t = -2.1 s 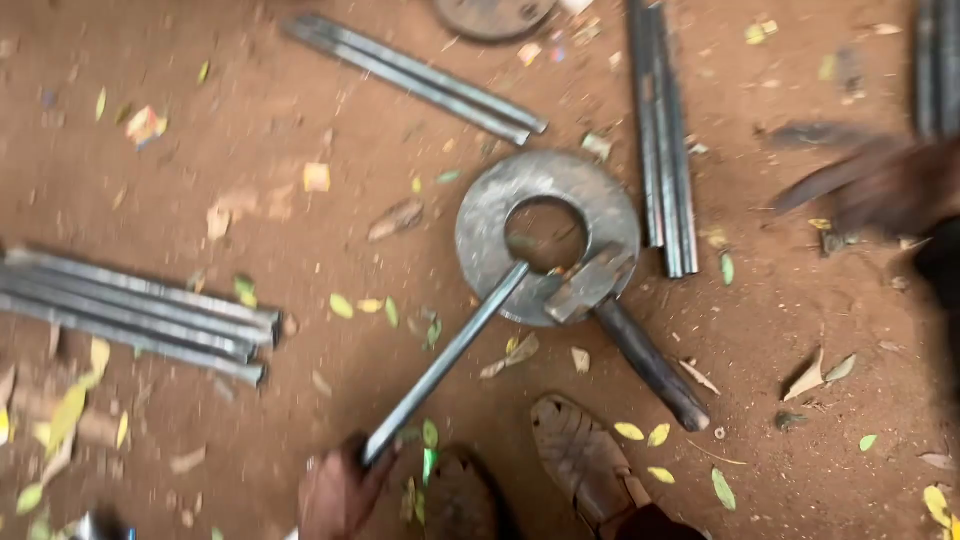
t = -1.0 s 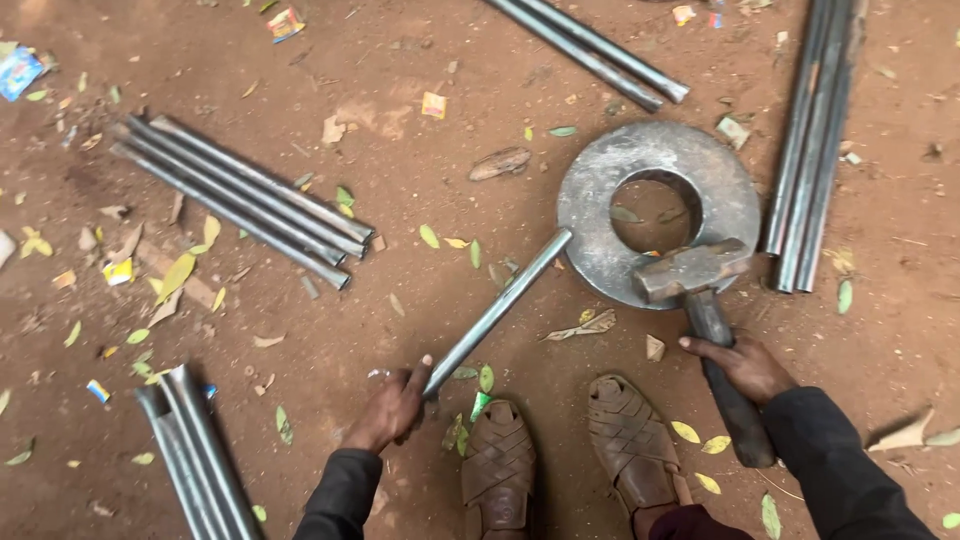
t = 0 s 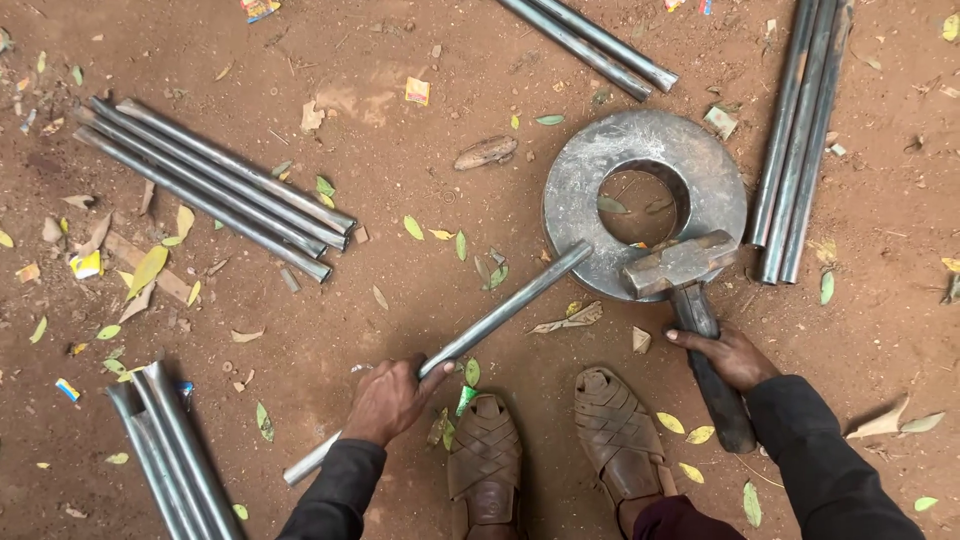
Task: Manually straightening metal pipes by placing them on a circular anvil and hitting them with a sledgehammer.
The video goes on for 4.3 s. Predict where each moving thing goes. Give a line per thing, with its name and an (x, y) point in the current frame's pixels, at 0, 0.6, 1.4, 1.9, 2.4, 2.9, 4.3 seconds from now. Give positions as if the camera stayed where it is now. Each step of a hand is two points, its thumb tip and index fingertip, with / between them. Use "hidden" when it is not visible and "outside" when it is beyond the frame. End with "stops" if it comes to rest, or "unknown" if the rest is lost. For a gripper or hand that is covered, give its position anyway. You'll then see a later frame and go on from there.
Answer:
sledgehammer: (698, 318) (718, 308) (863, 195) (692, 276) (906, 181) (759, 207) (863, 220)
left hand: (445, 369)/(422, 367) (444, 353)/(424, 381) (453, 352)/(424, 370) (453, 350)/(425, 359) (447, 348)/(419, 360) (447, 351)/(414, 359) (442, 354)/(416, 356)
right hand: (674, 336)/(692, 352) (697, 352)/(696, 315) (769, 269)/(782, 239) (683, 305)/(692, 307) (774, 222)/(805, 204) (708, 279)/(731, 229) (782, 289)/(795, 255)

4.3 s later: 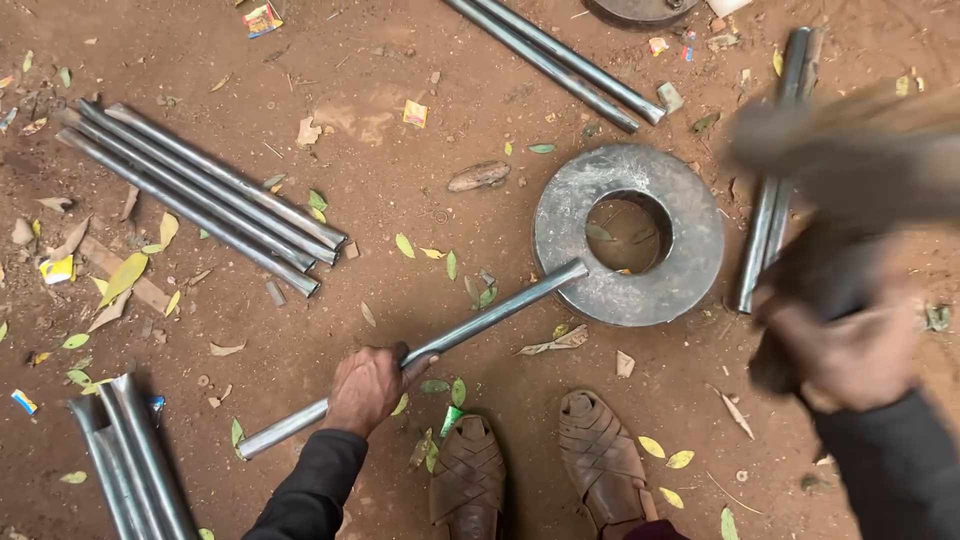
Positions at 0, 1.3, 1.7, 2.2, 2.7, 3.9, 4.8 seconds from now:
steel pipe: (413, 359) (410, 367) (410, 365) (423, 367) (419, 364) (471, 376) (397, 381)
sledgehammer: (833, 247) (677, 278) (635, 309) (678, 334) (674, 332) (694, 341) (704, 330)
left hand: (430, 361)/(404, 362) (436, 367)/(406, 373) (439, 367)/(405, 375) (437, 369)/(406, 378) (434, 369)/(403, 376) (479, 368)/(451, 363) (415, 384)/(387, 391)
right hand: (758, 309)/(770, 277) (655, 325)/(664, 292) (631, 342)/(638, 321) (653, 362)/(658, 363) (648, 365)/(661, 366) (525, 370)/(513, 341) (674, 350)/(678, 351)

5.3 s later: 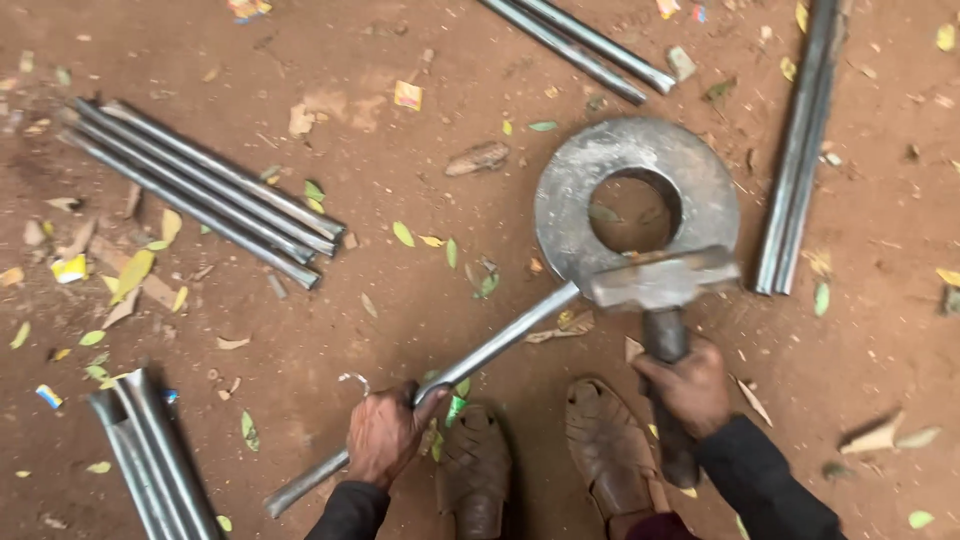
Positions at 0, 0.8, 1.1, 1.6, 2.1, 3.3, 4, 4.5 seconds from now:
steel pipe: (427, 393) (419, 388) (455, 375) (429, 330) (419, 317) (417, 306) (413, 322) (411, 323)
sledgehammer: (667, 337) (676, 335) (685, 325) (663, 337) (661, 328) (672, 302) (635, 249) (799, 141)
left hand: (439, 391)/(414, 402) (428, 391)/(407, 400) (459, 376)/(440, 391) (449, 323)/(425, 343) (458, 304)/(420, 322) (442, 300)/(427, 297) (453, 304)/(411, 325) (456, 305)/(414, 327)
right hand: (638, 360)/(647, 355) (649, 366)/(655, 360) (661, 348)/(668, 345) (638, 356)/(647, 362) (643, 349)/(656, 362) (663, 331)/(665, 321) (617, 264)/(637, 266) (724, 161)/(734, 155)

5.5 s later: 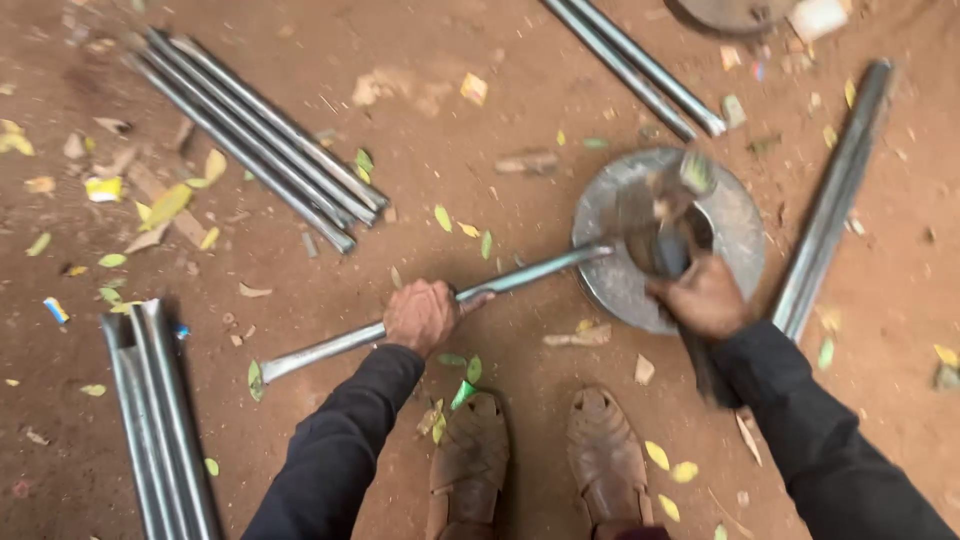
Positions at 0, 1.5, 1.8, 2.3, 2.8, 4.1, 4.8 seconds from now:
steel pipe: (438, 309) (429, 303) (428, 299) (432, 285) (420, 297) (424, 312) (448, 304)
sledgehammer: (675, 262) (669, 331) (664, 327) (668, 296) (705, 290) (659, 296) (698, 354)
left hand: (489, 297)/(447, 312) (465, 302)/(429, 313) (471, 294)/(427, 306) (460, 278)/(421, 291) (471, 292)/(430, 301) (477, 312)/(431, 319) (444, 315)/(435, 293)
right hand: (651, 287)/(659, 278) (645, 349)/(655, 346) (649, 350)/(661, 349) (643, 321)/(659, 337) (677, 318)/(690, 305) (641, 313)/(652, 320) (669, 371)/(680, 379)

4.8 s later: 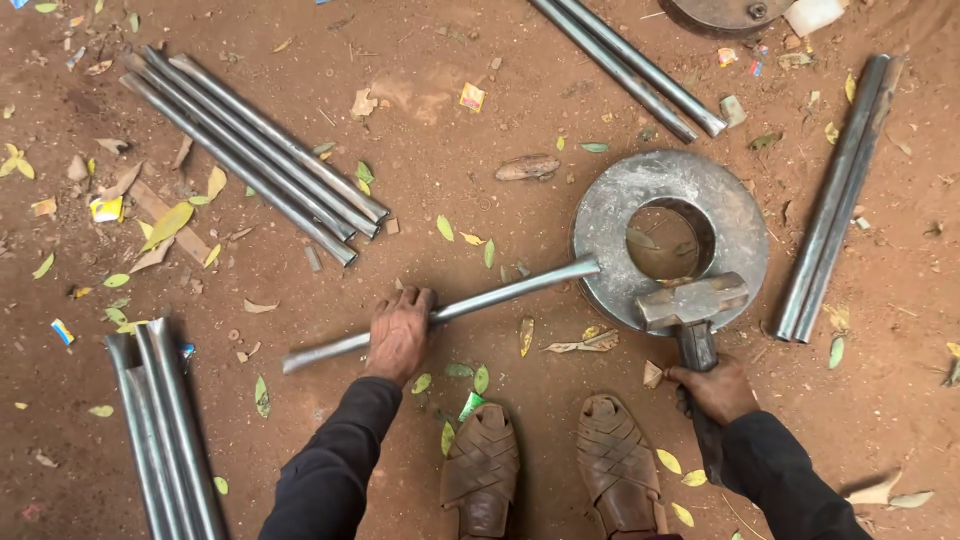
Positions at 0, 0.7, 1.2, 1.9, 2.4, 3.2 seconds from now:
steel pipe: (441, 315) (440, 307) (420, 297) (420, 297) (420, 297) (411, 296)
sledgehammer: (698, 353) (690, 352) (684, 340) (676, 315) (659, 326) (667, 329)
left hand: (440, 323)/(430, 302) (417, 329)/(399, 299) (515, 417)/(501, 412) (505, 419)/(493, 405) (494, 419)/(485, 406) (421, 309)/(391, 279)
right hand: (669, 371)/(681, 379) (664, 373)/(679, 386) (654, 362)/(673, 367) (642, 330)/(669, 330) (631, 341)/(659, 340) (640, 344)/(670, 344)

